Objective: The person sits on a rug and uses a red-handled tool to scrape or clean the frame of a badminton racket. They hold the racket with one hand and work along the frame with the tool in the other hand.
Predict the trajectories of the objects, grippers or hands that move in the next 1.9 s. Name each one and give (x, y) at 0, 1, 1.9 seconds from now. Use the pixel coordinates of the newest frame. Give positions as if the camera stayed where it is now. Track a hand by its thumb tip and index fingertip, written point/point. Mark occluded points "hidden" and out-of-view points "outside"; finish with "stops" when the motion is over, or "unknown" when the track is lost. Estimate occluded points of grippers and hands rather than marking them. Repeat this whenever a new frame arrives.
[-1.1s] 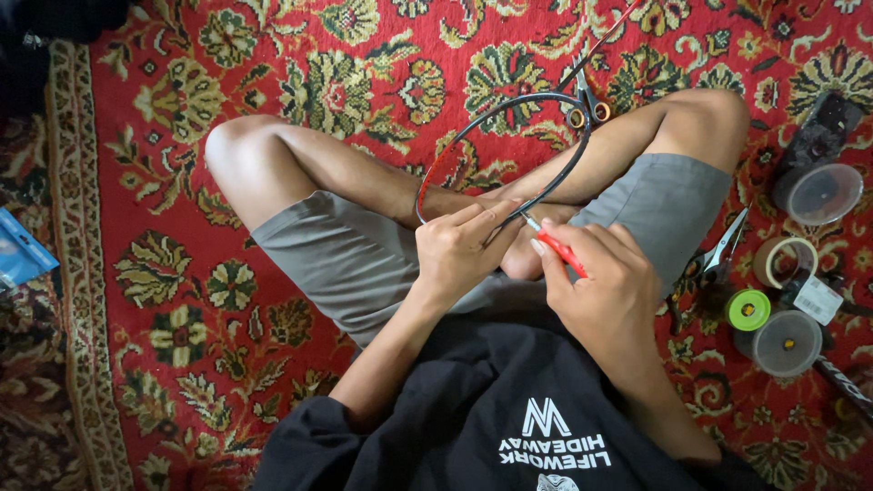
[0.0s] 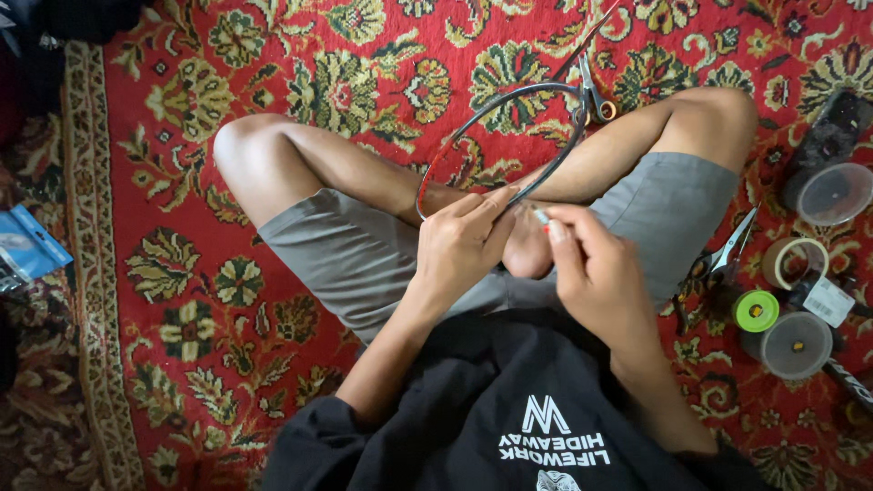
red-handled tool: (548, 225) (537, 230) (586, 247)
right hand: (554, 228)/(547, 214) (541, 234)/(540, 223) (561, 239)/(574, 225)

